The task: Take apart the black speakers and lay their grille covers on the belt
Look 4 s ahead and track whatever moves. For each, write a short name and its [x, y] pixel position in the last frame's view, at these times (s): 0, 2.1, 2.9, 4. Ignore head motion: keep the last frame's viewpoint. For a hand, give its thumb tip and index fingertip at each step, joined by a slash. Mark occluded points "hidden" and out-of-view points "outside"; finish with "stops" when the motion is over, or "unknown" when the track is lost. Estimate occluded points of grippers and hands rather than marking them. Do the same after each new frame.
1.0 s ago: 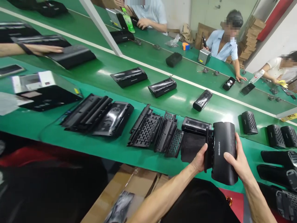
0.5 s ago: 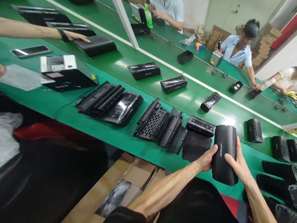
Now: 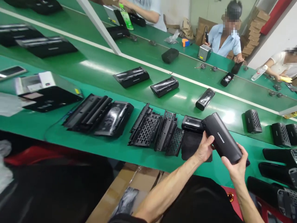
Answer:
black speaker body: [223, 138] [231, 158] [228, 150] hidden
black honeycomb grille cover: hidden [212, 181] [217, 156] hidden
left hand: [211, 135]/[210, 126] [202, 166]/[198, 154] [206, 148]/[205, 150] [178, 157]/[173, 165]
right hand: [223, 157]/[238, 146] [228, 179]/[229, 164] [231, 167]/[230, 157] unknown

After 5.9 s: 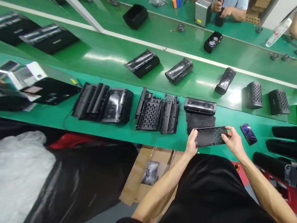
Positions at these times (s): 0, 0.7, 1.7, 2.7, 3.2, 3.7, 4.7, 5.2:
black speaker body: [225, 81] [225, 81] [225, 81] [225, 81] [231, 81] [221, 75] [217, 114] [230, 122]
black honeycomb grille cover: [211, 136] [212, 137] [212, 136] [212, 138] [201, 118] [196, 107] hidden hidden
black mesh fabric sheet: [211, 136] [212, 137] [213, 136] [213, 137] [202, 117] [196, 105] hidden hidden
left hand: [198, 129]/[201, 128] [203, 135]/[202, 128] [203, 138]/[203, 127] [203, 116]/[213, 128] [195, 105]/[210, 115] [185, 96]/[205, 101] [205, 107]/[219, 107] [210, 118]/[208, 89]
right hand: [222, 134]/[224, 129] [225, 135]/[227, 140] [226, 135]/[227, 138] [226, 130]/[224, 132] [233, 84]/[231, 87] [224, 80]/[225, 78] [221, 127]/[236, 107] [237, 136]/[248, 120]

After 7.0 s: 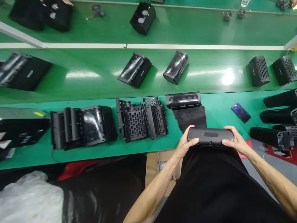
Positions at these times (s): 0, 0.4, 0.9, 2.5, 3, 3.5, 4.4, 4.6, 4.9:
black speaker body: [210, 137] [211, 135] [213, 111] hidden [239, 69] stops
black honeycomb grille cover: [210, 145] [211, 140] [213, 111] hidden hidden hidden hidden hidden hidden
black honeycomb grille cover: hidden hidden hidden [132, 123] [133, 124] [127, 129] [201, 129] stops
black honeycomb grille cover: [152, 120] [152, 120] [152, 120] [154, 123] [165, 128] [172, 128] stops
black mesh fabric sheet: [190, 118] [190, 118] [190, 118] [190, 118] [190, 118] [192, 123] [197, 131] stops
left hand: [197, 138]/[195, 126] [198, 134]/[196, 124] [194, 111]/[187, 101] [154, 135]/[148, 132] [145, 135]/[138, 129] [116, 143]/[115, 141] [189, 127]/[192, 124] [187, 127]/[192, 124] [190, 128]/[190, 124]
right hand: [224, 142]/[225, 129] [225, 135]/[223, 127] [225, 116]/[226, 108] unknown

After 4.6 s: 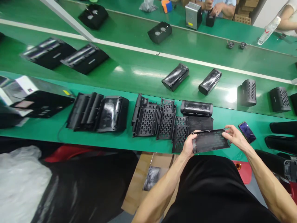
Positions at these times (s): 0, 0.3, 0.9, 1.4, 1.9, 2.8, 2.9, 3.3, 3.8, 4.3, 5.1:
black speaker body: [210, 81] [210, 81] [210, 81] [210, 81] [210, 81] [210, 81] [212, 79] [222, 69] [231, 114] [204, 141] [208, 124]
black honeycomb grille cover: [211, 141] [210, 141] [210, 140] [210, 140] [209, 137] [203, 126] [198, 121] [189, 115] [206, 124] [204, 129] hidden
black mesh fabric sheet: [211, 141] [211, 140] [211, 140] [211, 139] [210, 136] [203, 122] [199, 118] [189, 112] [205, 123] hidden hidden
left hand: [197, 134]/[200, 132] [201, 136]/[200, 132] [198, 136]/[198, 130] [198, 138]/[198, 130] [197, 132]/[197, 129] [197, 115]/[209, 126] [191, 112]/[206, 121] [180, 108]/[199, 114] [198, 123]/[212, 118] [206, 129]/[214, 118] [209, 120]/[207, 105]
right hand: [222, 133]/[225, 130] [221, 134]/[226, 137] [223, 136]/[226, 139] [223, 136]/[225, 138] [224, 133]/[224, 136] [217, 96]/[218, 98] unknown

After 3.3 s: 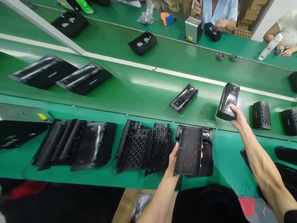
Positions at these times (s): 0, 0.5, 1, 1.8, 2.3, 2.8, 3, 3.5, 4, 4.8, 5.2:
black speaker body: [228, 102] [243, 168] [222, 190] [221, 173] [236, 193] [247, 182] [238, 183] [235, 205] [233, 206] [234, 205] [231, 193]
black honeycomb grille cover: [189, 151] [209, 167] [207, 173] hidden hidden [234, 179] [232, 186] [227, 203] [224, 210] [226, 212] [224, 195]
black mesh fabric sheet: [189, 151] [209, 167] hidden hidden hidden hidden hidden hidden hidden hidden hidden
left hand: [178, 142]/[200, 147] [199, 169]/[215, 156] [209, 180]/[218, 157] [213, 170]/[210, 140] [210, 188]/[212, 136] [210, 171]/[222, 154] [211, 179]/[211, 146] [211, 200]/[207, 161] [210, 203]/[206, 170] [212, 208]/[207, 172] [212, 193]/[206, 159]
right hand: [232, 105]/[230, 106] [246, 175]/[247, 141] [225, 185]/[234, 151] [223, 185]/[247, 159] [244, 197]/[252, 166] [236, 191]/[245, 154] [233, 187]/[243, 157] [242, 206]/[246, 171] [240, 213]/[241, 183] [242, 213]/[241, 180] [239, 202]/[239, 174]

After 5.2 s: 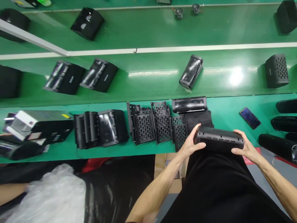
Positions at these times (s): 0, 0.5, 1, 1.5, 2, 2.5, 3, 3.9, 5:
black speaker body: [219, 140] [229, 82] [243, 76] stops
black honeycomb grille cover: [219, 146] [230, 83] hidden hidden hidden hidden hidden hidden hidden
black honeycomb grille cover: [180, 131] [180, 131] [182, 133] [177, 141] [191, 136] [208, 133] [211, 133] [208, 134] [208, 133]
black mesh fabric sheet: [199, 120] [199, 120] [199, 120] [200, 129] [193, 144] [196, 151] [202, 145] [203, 141] [205, 139]
left hand: [205, 144]/[201, 123] [175, 122]/[174, 125] [180, 147]/[179, 150] [163, 156]/[162, 153] [175, 140]/[178, 139] [193, 130]/[194, 126] [200, 139]/[197, 131] [194, 136]/[194, 127] [195, 140]/[194, 124]
right hand: [232, 149]/[234, 131] [241, 90]/[240, 91] [229, 105]/[234, 107] [219, 127]/[221, 130] [219, 129]/[220, 131] [209, 133]/[211, 135] [221, 128]/[224, 125] [219, 131]/[224, 133] [220, 128]/[225, 132]

